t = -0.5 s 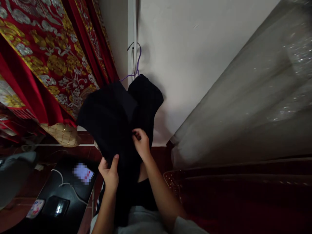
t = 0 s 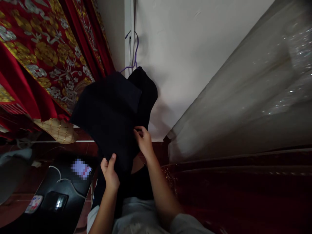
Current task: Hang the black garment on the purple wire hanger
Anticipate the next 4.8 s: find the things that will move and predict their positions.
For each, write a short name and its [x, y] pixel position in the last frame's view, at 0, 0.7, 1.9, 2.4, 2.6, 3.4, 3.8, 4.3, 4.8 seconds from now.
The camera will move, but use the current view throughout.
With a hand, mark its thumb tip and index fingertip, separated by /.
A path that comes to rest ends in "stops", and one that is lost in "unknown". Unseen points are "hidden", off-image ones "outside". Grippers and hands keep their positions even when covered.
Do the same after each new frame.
black garment: [116, 127] [117, 125] [131, 132] [119, 130] [131, 128] [118, 152] [127, 144] [121, 139] [123, 137]
purple wire hanger: [133, 65] [133, 65] [133, 65] [133, 65] [133, 65] [133, 65] [133, 65] [133, 65] [147, 71]
left hand: [115, 153]/[114, 158] [107, 153]/[101, 149] [135, 98]/[136, 91] [80, 93]/[86, 96] unknown
right hand: [134, 129]/[134, 129] [139, 133]/[139, 137] [144, 85]/[143, 95] [134, 121]/[136, 126] [140, 129]/[140, 133] [131, 129]/[136, 118] [142, 109]/[142, 110] [137, 94]/[143, 101] [149, 95]/[160, 104]

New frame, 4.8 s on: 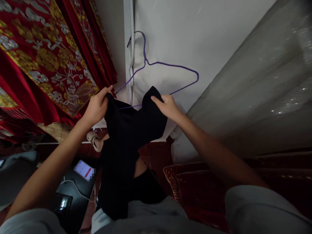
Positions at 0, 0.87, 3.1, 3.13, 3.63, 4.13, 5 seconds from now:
black garment: [126, 140] [145, 122] [157, 109] [157, 110] [143, 113] [152, 106] [129, 135]
purple wire hanger: [149, 75] [139, 63] [138, 60] [136, 61] [141, 63] [150, 24] [118, 82]
left hand: [108, 98]/[115, 96] [111, 79]/[109, 82] [121, 80]/[121, 84] [120, 80]/[120, 83] [117, 75]/[111, 85] [116, 58]/[119, 62] [103, 90]/[97, 74]

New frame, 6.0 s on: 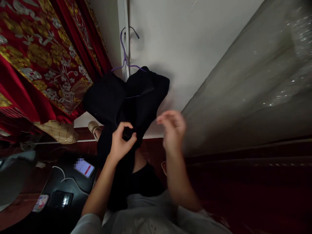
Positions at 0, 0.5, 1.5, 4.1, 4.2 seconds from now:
black garment: [124, 117] [127, 120] [132, 121] [116, 154] [116, 148]
left hand: [134, 133]/[131, 130] [133, 136]/[135, 135] [127, 75]/[124, 80] [136, 129]/[138, 125] [125, 104]/[127, 101]
right hand: [164, 116]/[166, 114] [137, 136]/[138, 137] [141, 141]/[145, 142] unknown

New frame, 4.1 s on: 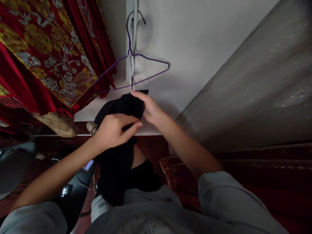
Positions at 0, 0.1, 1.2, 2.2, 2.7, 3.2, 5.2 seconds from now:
black garment: [118, 150] [118, 143] [124, 131] [136, 116] [130, 107] [127, 111] [117, 122]
purple wire hanger: [131, 65] [131, 65] [131, 65] [133, 52] [123, 39] [105, 50] [140, 60]
left hand: [140, 124]/[141, 120] [130, 97]/[131, 94] [100, 107]/[99, 113] [106, 66]/[108, 73] [99, 67]/[98, 65] [101, 71]/[94, 73] unknown

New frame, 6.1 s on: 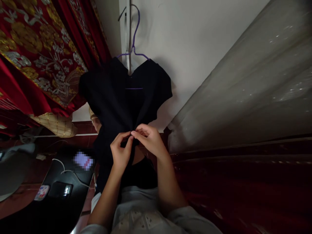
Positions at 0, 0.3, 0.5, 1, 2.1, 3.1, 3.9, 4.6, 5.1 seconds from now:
black garment: [122, 114] [122, 114] [121, 115] [121, 115] [118, 112] [128, 118] [118, 121] [116, 151] [127, 128]
right hand: [131, 132]/[134, 134] [133, 130]/[133, 130] [130, 133]/[132, 133] [130, 130]/[130, 132] [144, 58]/[146, 73] [138, 60]/[144, 74] [135, 109]/[136, 113] [128, 121]/[128, 120] [160, 78]/[171, 85]

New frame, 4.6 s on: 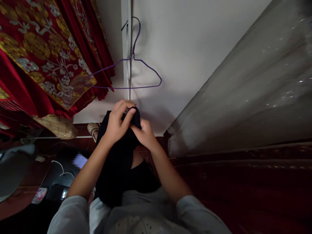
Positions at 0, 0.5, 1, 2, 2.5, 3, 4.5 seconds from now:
black garment: [117, 153] [128, 131] [119, 131] [136, 116] [131, 114] [139, 108] [123, 112]
purple wire hanger: [129, 69] [129, 69] [129, 69] [133, 57] [132, 58] [130, 21] [124, 39]
left hand: [136, 110]/[138, 110] [119, 128]/[114, 127] [101, 107]/[98, 113] [102, 71]/[102, 68] [101, 76]/[103, 76] [106, 49]/[118, 50] [123, 120]/[121, 118]
right hand: [128, 124]/[128, 122] [160, 84]/[171, 90] [139, 85]/[144, 94] [182, 66]/[173, 79] [188, 72]/[172, 86] [174, 93]/[168, 77] [190, 46]/[177, 51]

